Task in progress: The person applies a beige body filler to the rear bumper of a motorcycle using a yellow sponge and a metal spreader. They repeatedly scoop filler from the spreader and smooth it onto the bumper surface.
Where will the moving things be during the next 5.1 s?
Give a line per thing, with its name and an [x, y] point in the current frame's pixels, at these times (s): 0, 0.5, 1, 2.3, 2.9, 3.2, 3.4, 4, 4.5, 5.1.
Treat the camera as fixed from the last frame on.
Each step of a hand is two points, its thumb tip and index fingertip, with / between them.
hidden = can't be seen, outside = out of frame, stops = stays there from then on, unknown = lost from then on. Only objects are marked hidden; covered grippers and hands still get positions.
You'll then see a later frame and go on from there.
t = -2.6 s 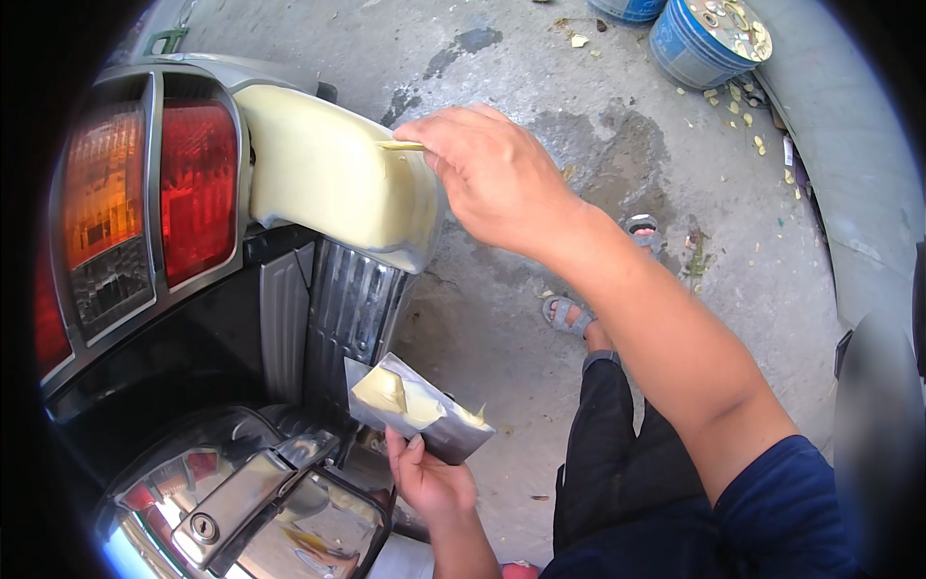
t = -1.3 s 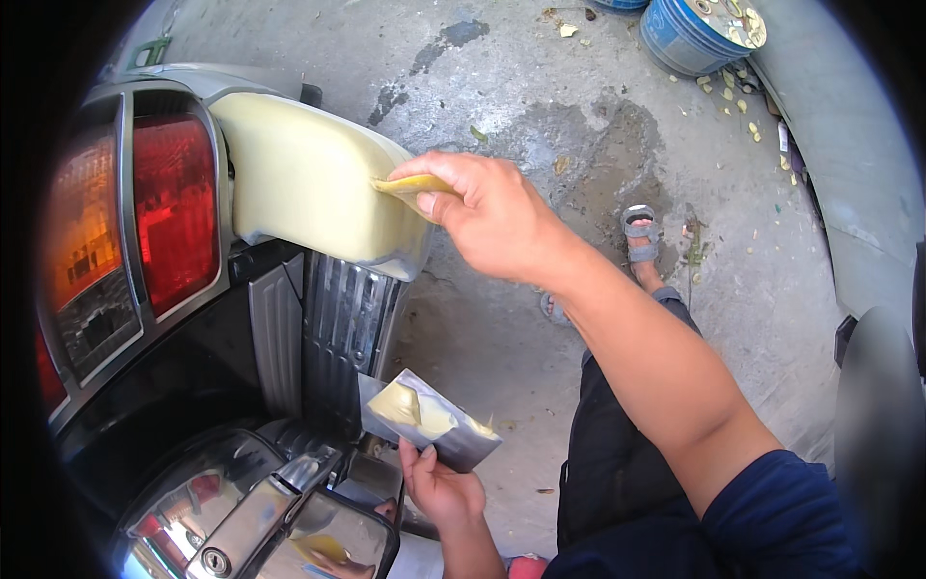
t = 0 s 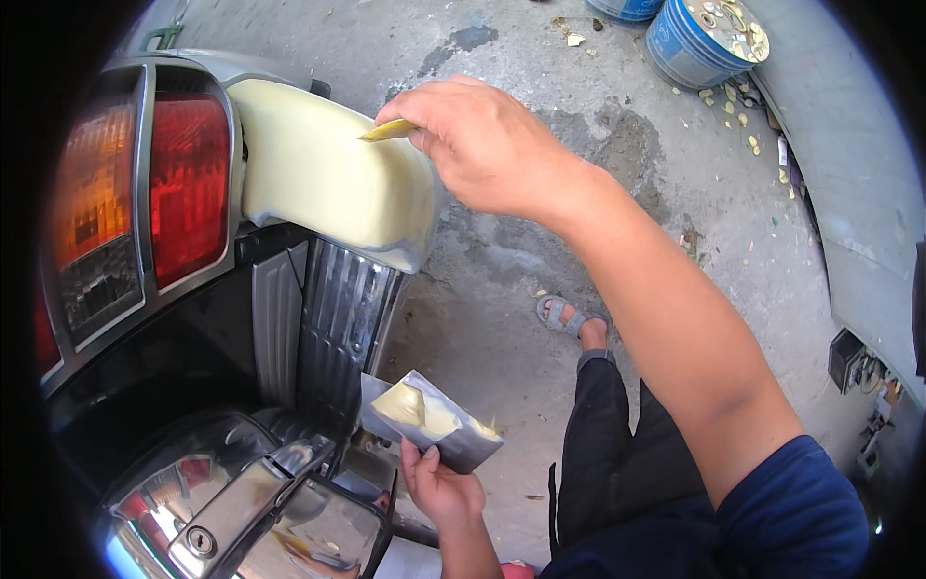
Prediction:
yellow flexible filler applicator: [389, 130] [427, 148] [403, 192] [490, 334] [467, 300] [495, 334] [517, 222] [356, 77] [289, 97] [291, 109]
metal spreader plates with beige filler: [430, 420] [430, 417] [440, 412] [389, 374] [384, 366] [346, 398] [355, 395] [564, 372] [573, 363] [563, 360]
left hand: [432, 455]/[410, 417] [434, 453]/[410, 414] [447, 446]/[420, 408] [422, 416]/[383, 379] [445, 415]/[400, 369] [414, 432]/[366, 396] [408, 442]/[360, 404] [602, 399]/[582, 379] [615, 386]/[593, 365] [603, 378]/[588, 361]
right hand: [424, 146]/[391, 132] [442, 165]/[415, 147] [432, 198]/[401, 184] [523, 371]/[491, 359] [509, 351]/[468, 334] [520, 331]/[487, 318] [529, 218]/[496, 201] [370, 74]/[347, 78] [305, 90]/[288, 97] [311, 98]/[293, 108]

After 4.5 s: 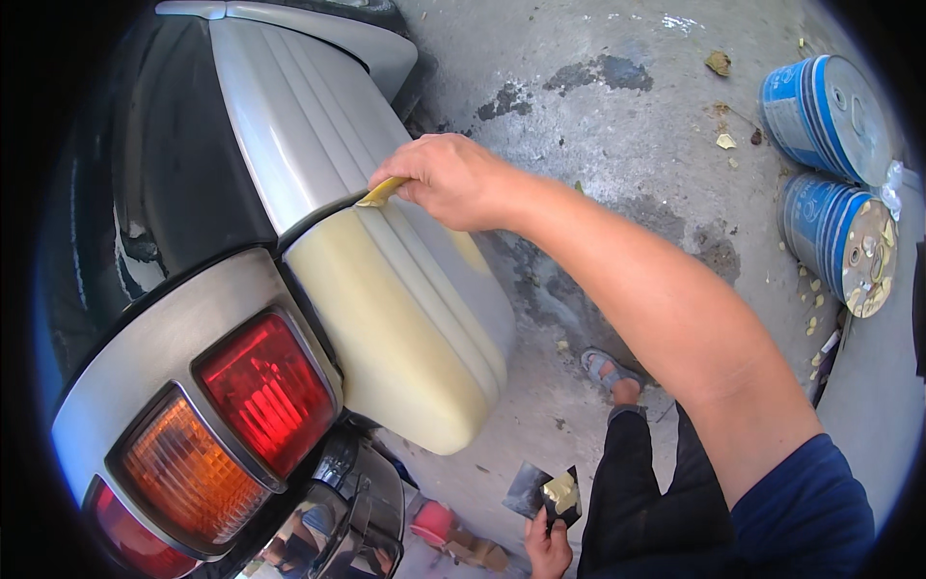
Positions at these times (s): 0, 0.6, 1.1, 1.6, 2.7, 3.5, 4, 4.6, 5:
yellow flexible filler applicator: [382, 191] [385, 226] [423, 284] [467, 343] [513, 377] [501, 365] [493, 365] [485, 422] [512, 411]
metal spreader plates with beige filler: [546, 494] [541, 491] [540, 490] [544, 493] [524, 495] [524, 490] [522, 488] [514, 489] [510, 489]
left hand: [560, 521]/[556, 503] [555, 516]/[554, 501] [553, 515]/[551, 499] [554, 518]/[550, 501] [532, 517]/[529, 503] [533, 513]/[529, 497] [529, 512]/[526, 495] [519, 510]/[518, 495] [516, 510]/[512, 496]
right hand: [405, 190]/[381, 187] [413, 216]/[387, 222] [450, 276]/[424, 282] [500, 332]/[469, 339] [540, 378]/[512, 374] [534, 370]/[505, 362] [528, 369]/[495, 360] [500, 433]/[488, 419] [524, 421]/[511, 408]

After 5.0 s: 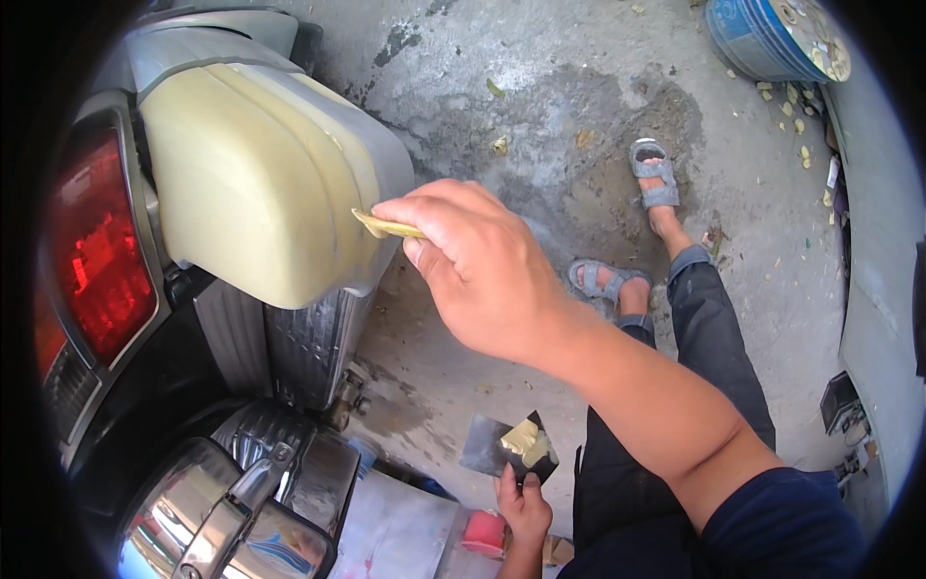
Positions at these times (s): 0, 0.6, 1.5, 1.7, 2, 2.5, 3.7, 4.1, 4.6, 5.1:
yellow flexible filler applicator: [391, 226] [378, 253] [480, 397] [494, 432] [466, 329] [356, 243] [416, 233] [370, 296] [382, 256] [349, 232]
metal spreader plates with beige filler: [512, 446] [510, 444] [417, 406] [408, 411] [401, 436] hidden [422, 441] stops
left hand: [531, 475]/[519, 455] [528, 474]/[517, 453] [417, 449]/[391, 398] [410, 452]/[383, 403] [402, 472]/[377, 424] unknown
right hand: [424, 249]/[384, 219] [415, 270]/[379, 242] [495, 408]/[459, 380] [522, 433]/[478, 424] [507, 337]/[462, 319] [401, 266]/[357, 234] [423, 241]/[410, 213] [377, 296]/[363, 267] [382, 263]/[370, 229] [386, 256]/[354, 222]

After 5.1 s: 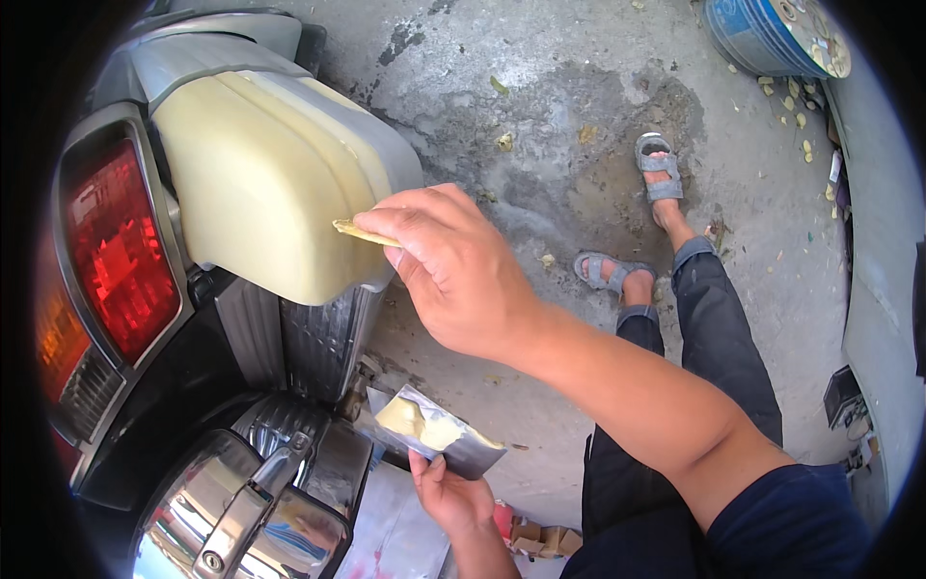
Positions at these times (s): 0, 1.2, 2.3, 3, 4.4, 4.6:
yellow flexible filler applicator: [369, 234] [455, 287] [364, 251] [382, 284] [432, 114] [331, 53]
metal spreader plates with beige filler: [435, 430] [353, 421] [380, 429] [383, 423] [420, 428] [470, 419]
left hand: [438, 463]/[413, 424] [388, 452]/[343, 431] [411, 459]/[373, 432] [413, 455]/[374, 427] [436, 461]/[406, 428] [486, 446]/[457, 412]
right hand: [403, 255]/[374, 225] [487, 302]/[445, 287] [404, 257]/[364, 242] [402, 305]/[370, 290] [444, 129]/[412, 116] [344, 53]/[323, 57]

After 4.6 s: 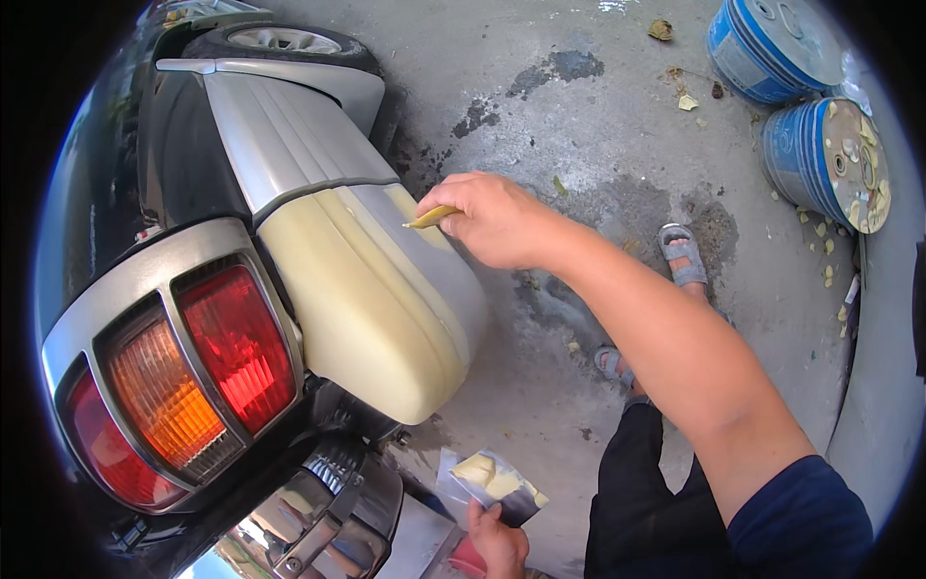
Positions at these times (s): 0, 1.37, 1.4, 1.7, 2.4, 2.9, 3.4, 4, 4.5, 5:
yellow flexible filler applicator: [433, 217] [332, 236] [334, 239] [357, 276] [431, 382] [367, 261] [349, 251] [355, 269] [371, 343] [396, 416]
metal spreader plates with beige filler: [491, 488] [524, 493] [525, 494] [520, 495] [512, 493] [526, 482] [526, 488] [527, 489] [527, 495] [525, 498]
left hand: [499, 508]/[482, 481] [533, 516]/[522, 492] [531, 516]/[520, 492] [524, 519]/[516, 494] [517, 517]/[510, 494] [533, 508]/[525, 482] [534, 513]/[526, 489] [533, 516]/[526, 491] [532, 519]/[528, 498] [531, 522]/[528, 502]
right hand: [445, 223]/[425, 216] [355, 228]/[336, 239] [356, 231]/[338, 242] [382, 267]/[359, 276] [456, 379]/[429, 377] [333, 245]/[317, 213] [309, 239]/[308, 217] [311, 251]/[309, 211] [331, 325]/[337, 260] [391, 404]/[376, 319]

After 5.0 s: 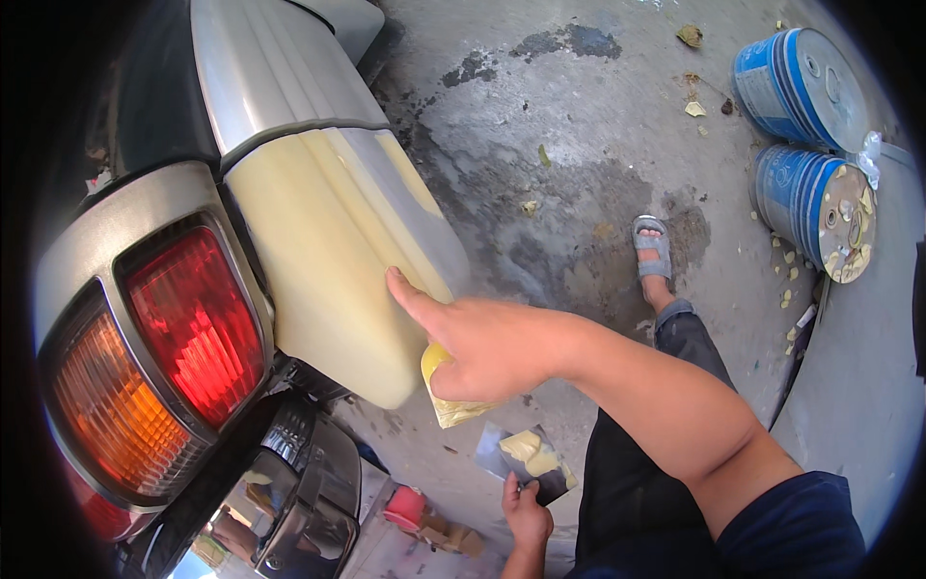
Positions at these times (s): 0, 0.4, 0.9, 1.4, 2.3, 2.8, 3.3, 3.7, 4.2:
yellow flexible filler applicator: [449, 391] [468, 436] [459, 237] [409, 202] [464, 322] [492, 388] [474, 414] [502, 435] [555, 452]
metal spreader plates with beige filler: [525, 459] [525, 472] [523, 456] [535, 447] [539, 455] [532, 458] [515, 463] [489, 459] [480, 442]
left hand: [534, 483]/[528, 463] [529, 485]/[522, 464] [532, 476]/[524, 457] [545, 470]/[538, 450] [548, 478]/[542, 459] [538, 481]/[534, 463] [521, 484]/[516, 466] [495, 479]/[486, 458] [474, 466]/[467, 430]
right hand: [447, 378]/[409, 273] [479, 437]/[442, 336] [411, 204]/[365, 149] [350, 178]/[314, 137] [440, 306]/[379, 233] [495, 385]/[431, 300] [478, 422]/[441, 334] [504, 439]/[475, 370] [562, 457]/[503, 426]

